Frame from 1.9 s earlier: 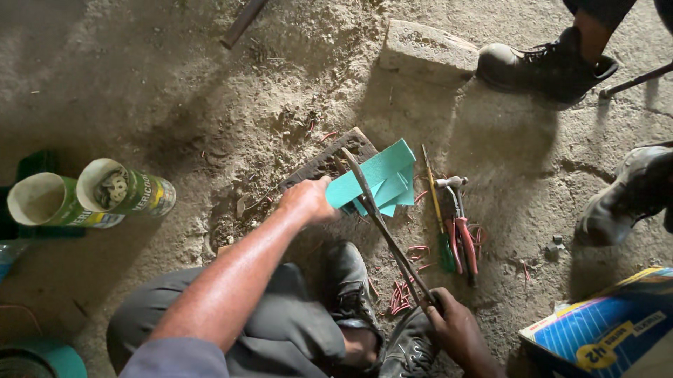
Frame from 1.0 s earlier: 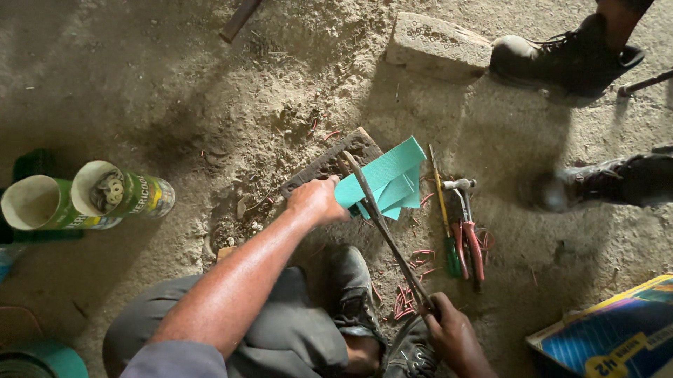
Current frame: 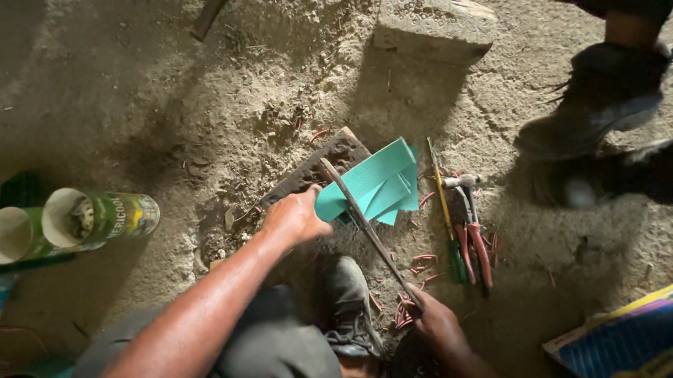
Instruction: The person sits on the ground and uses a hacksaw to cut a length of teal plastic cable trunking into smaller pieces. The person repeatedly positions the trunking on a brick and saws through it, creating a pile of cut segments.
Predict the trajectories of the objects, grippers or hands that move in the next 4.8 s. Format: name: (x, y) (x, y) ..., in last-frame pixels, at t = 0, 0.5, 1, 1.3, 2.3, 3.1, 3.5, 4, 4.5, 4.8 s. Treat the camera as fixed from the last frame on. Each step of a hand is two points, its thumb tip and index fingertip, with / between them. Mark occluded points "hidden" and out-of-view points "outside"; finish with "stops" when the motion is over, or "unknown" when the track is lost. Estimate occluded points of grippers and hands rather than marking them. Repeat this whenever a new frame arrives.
long metal shears: (372, 237) (370, 232) (378, 237) (370, 235) (372, 238) (372, 233) (357, 217) (351, 197) (351, 197) (379, 233)
long teal plastic strip: (357, 183) (356, 179) (360, 181) (358, 180) (368, 197) (366, 196) (367, 261) (386, 245) (311, 123) (313, 143)
left hand: (323, 227)/(315, 194) (328, 214)/(318, 202) (328, 214)/(320, 196) (324, 217)/(318, 206) (330, 229)/(325, 214) (333, 231)/(330, 220) (350, 270)/(349, 244) (385, 272)/(372, 223) (298, 188)/(281, 167) (303, 187)/(281, 176)
right hand: (416, 314)/(406, 285) (411, 307)/(409, 281) (427, 314)/(416, 285) (406, 310)/(403, 281) (420, 320)/(414, 291) (417, 310)/(410, 282) (402, 289)/(399, 264) (401, 245)/(388, 243) (427, 235)/(440, 215) (424, 310)/(431, 297)

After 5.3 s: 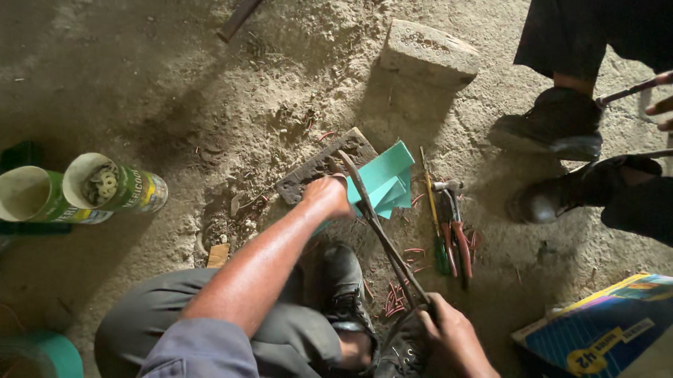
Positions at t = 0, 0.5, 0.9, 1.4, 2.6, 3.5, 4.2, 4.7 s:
long metal shears: (384, 237) (388, 234) (379, 236) (381, 238) (369, 240) (370, 233) (373, 235) (367, 224)
long teal plastic strip: (371, 175) (369, 175) (367, 176) (366, 180) (369, 185) (373, 183) (381, 193) (365, 241)
left hand: (347, 215)/(337, 199) (344, 222)/(331, 191) (331, 209)/(333, 182) (325, 212)/(333, 188) (338, 211)/(329, 204) (341, 217)/(331, 209) (342, 225)/(338, 214) (361, 257)/(352, 239)
right hand: (421, 313)/(428, 296) (419, 306)/(422, 300) (417, 312)/(419, 297) (417, 313)/(418, 298) (397, 306)/(396, 279) (403, 299)/(398, 276) (410, 310)/(404, 278) (402, 298)/(400, 264)

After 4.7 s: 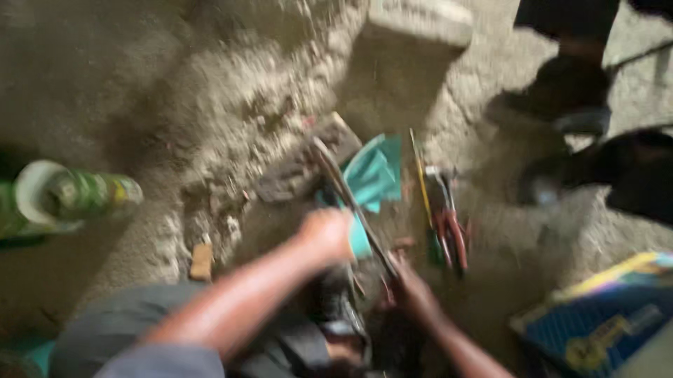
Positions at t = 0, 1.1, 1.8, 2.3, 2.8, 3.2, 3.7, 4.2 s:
long metal shears: (360, 216) (371, 218) (376, 228) (378, 224) (372, 222) (368, 223) stops
long teal plastic strip: (357, 237) (316, 102) (319, 189) (319, 191) (346, 174) stops
left hand: (354, 255)/(345, 236) (291, 173)/(265, 141) (288, 218)/(284, 193) (287, 231)/(273, 202) (324, 205)/(314, 181) (319, 206)/(322, 175) (321, 209)/(315, 187) (322, 209)/(314, 189)
right hand: (399, 291)/(396, 257) (400, 284)/(408, 265) (416, 301)/(420, 292) (415, 298)/(418, 288) (406, 290)/(401, 263) (408, 304)/(399, 266) (397, 296)/(390, 266) (397, 295)/(393, 268)

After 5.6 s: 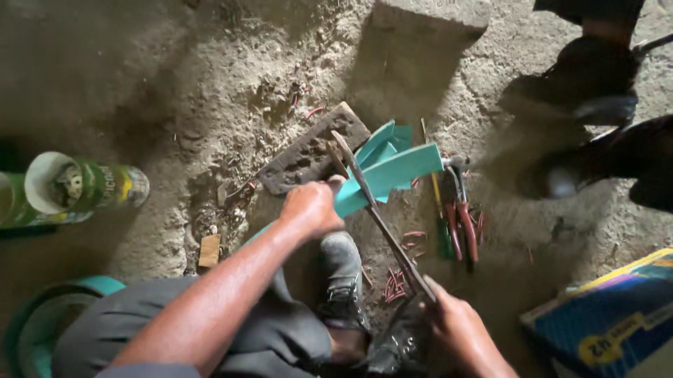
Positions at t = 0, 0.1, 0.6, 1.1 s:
long metal shears: (382, 224) (376, 224) (377, 225) (368, 192)
long teal plastic strip: (368, 185) (366, 187) (354, 215) (389, 239)
left hand: (332, 220)/(330, 197) (333, 222)/(330, 200) (344, 235)/(344, 208) (383, 268)/(384, 206)
right hand: (425, 311)/(423, 277) (417, 301)/(411, 264) (399, 289)/(401, 261) (393, 235)/(387, 229)

